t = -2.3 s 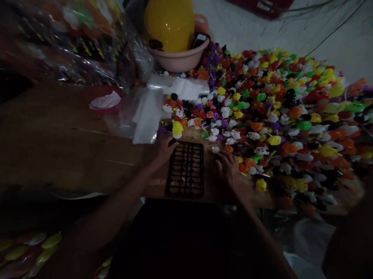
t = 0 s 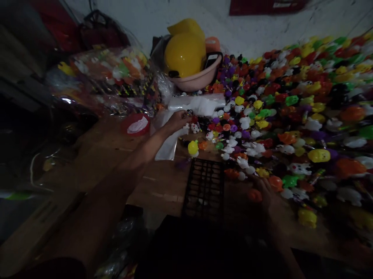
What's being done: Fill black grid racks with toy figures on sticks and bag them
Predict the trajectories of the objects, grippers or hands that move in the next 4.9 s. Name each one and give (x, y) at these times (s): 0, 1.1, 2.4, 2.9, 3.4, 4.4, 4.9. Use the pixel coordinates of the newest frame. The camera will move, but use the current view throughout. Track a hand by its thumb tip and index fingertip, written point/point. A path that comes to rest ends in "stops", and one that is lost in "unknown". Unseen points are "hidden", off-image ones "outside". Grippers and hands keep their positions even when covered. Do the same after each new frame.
orange pumpkin figure with white base: hidden hidden (223, 180) (230, 181) (227, 171) (206, 150) (203, 151)
right hand: (247, 191)/(245, 174) (292, 206)/(285, 197) (249, 196)/(252, 191) (227, 200)/(224, 193) (218, 182)/(218, 180) (201, 160)/(202, 161) (202, 162)/(200, 161)

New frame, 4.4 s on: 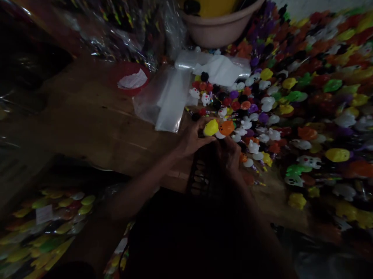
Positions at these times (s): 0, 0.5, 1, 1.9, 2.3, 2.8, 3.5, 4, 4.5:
orange pumpkin figure with white base: hidden hidden hidden (221, 153) (212, 164) (218, 179) (208, 166) (219, 153) (255, 160)
white ghost figure: hidden hidden hidden (249, 167) (252, 162) (246, 136) (237, 136) (236, 136) (233, 135)
left hand: (218, 139)/(218, 120) (215, 142)/(213, 128) (223, 164)/(227, 150) (226, 167)/(221, 162) (212, 173)/(212, 168) (207, 178)/(212, 174) (204, 175)/(209, 172) (217, 169)/(215, 165) (223, 172)/(228, 163)
right hand: (214, 139)/(213, 140) (213, 142)/(210, 140) (266, 173)/(260, 170) (264, 171)/(257, 168) (262, 170)/(260, 167) (229, 143)/(226, 143) (224, 145)/(222, 148) (230, 152)/(227, 145) (237, 164)/(232, 166)

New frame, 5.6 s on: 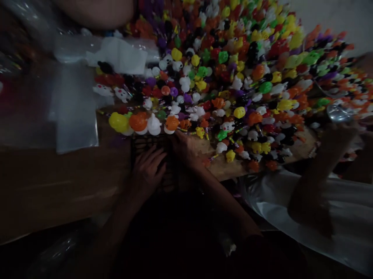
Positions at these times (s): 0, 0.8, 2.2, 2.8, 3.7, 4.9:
green figure with white base: (222, 135) (222, 135) (137, 127) (113, 132) (121, 130) (115, 133)
white cat figure: (228, 126) (221, 123) (84, 175) (83, 177) (156, 126) (136, 132)
left hand: (164, 162)/(168, 154) (212, 127)/(217, 119) (116, 179)/(117, 172) (113, 182)/(113, 170) (117, 142)/(120, 127) (177, 173)/(168, 153)
right hand: (170, 135)/(168, 136) (229, 129)/(225, 119) (126, 142)/(134, 146) (127, 148)/(127, 140) (139, 142)/(149, 147) (177, 172)/(169, 162)

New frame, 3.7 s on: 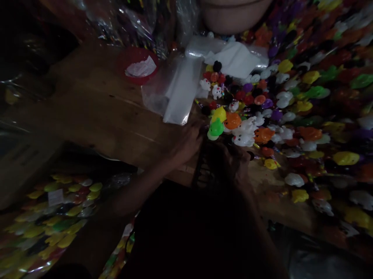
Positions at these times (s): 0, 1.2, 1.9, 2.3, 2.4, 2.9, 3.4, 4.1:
white cat figure: (243, 136) (226, 137) stops
yellow pumpkin figure with purple base: (346, 158) (346, 158) (346, 158) (346, 158) (339, 166) outside (273, 188) (264, 147)
left hand: (200, 135)/(207, 123) (254, 194)/(251, 169) (265, 181)/(279, 169) (270, 168)/(278, 153) (270, 172)/(281, 157) (275, 190)/(288, 165) (241, 204)/(239, 201) (228, 168)/(230, 162)
right hand: (220, 143)/(221, 150) (245, 190)/(239, 175) (271, 188)/(280, 175) (321, 175)/(314, 161) (338, 176)/(343, 161) outside (291, 204)/(260, 177) (239, 159)/(233, 158)

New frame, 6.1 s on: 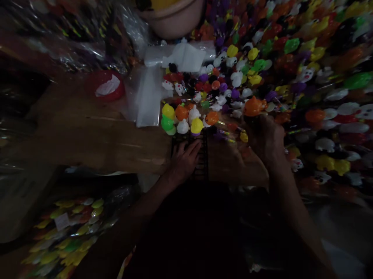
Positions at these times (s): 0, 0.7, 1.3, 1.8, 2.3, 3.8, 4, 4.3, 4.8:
orange pumpkin figure with dark base: (254, 107) (185, 140) (168, 136) (167, 140) (162, 131) (165, 123) stops
black cat figure with purple base: hidden hidden hidden hidden hidden (213, 145) (207, 148) (209, 160) (218, 121)
orange cat figure with white base: hidden hidden hidden hidden hidden (189, 140) (190, 143) (194, 155) (164, 151)
left hand: (197, 155)/(201, 144) (165, 154)/(166, 147) (168, 150)/(166, 138) (175, 148)/(171, 145) (176, 141)/(172, 146) (205, 143)/(212, 136) (212, 147)/(214, 137) (212, 163)/(219, 152) (178, 151)/(180, 147)
right hand: (239, 126)/(241, 123) (176, 147)/(179, 152) (172, 145)/(175, 149) (197, 148)/(191, 141) (284, 123)/(280, 122) (230, 170)/(219, 168) (225, 169)/(219, 162) (217, 180)/(207, 173) (205, 132)/(206, 134)

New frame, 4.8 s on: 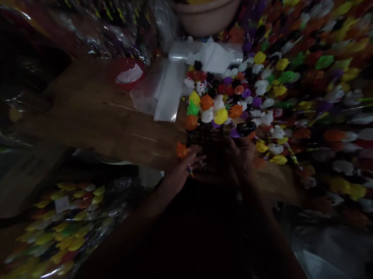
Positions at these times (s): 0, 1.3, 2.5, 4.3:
black cat figure with purple base: (245, 129) (232, 120) (232, 124) (232, 124)
orange cat figure with white base: (182, 150) (186, 150) (197, 147) (199, 190)
left hand: (198, 153)/(198, 148) (202, 153)/(201, 148) (219, 165)/(216, 157) (198, 169)/(207, 165)
right hand: (226, 137)/(225, 139) (223, 131)/(222, 134) (208, 167)/(202, 160) (226, 153)/(225, 152)

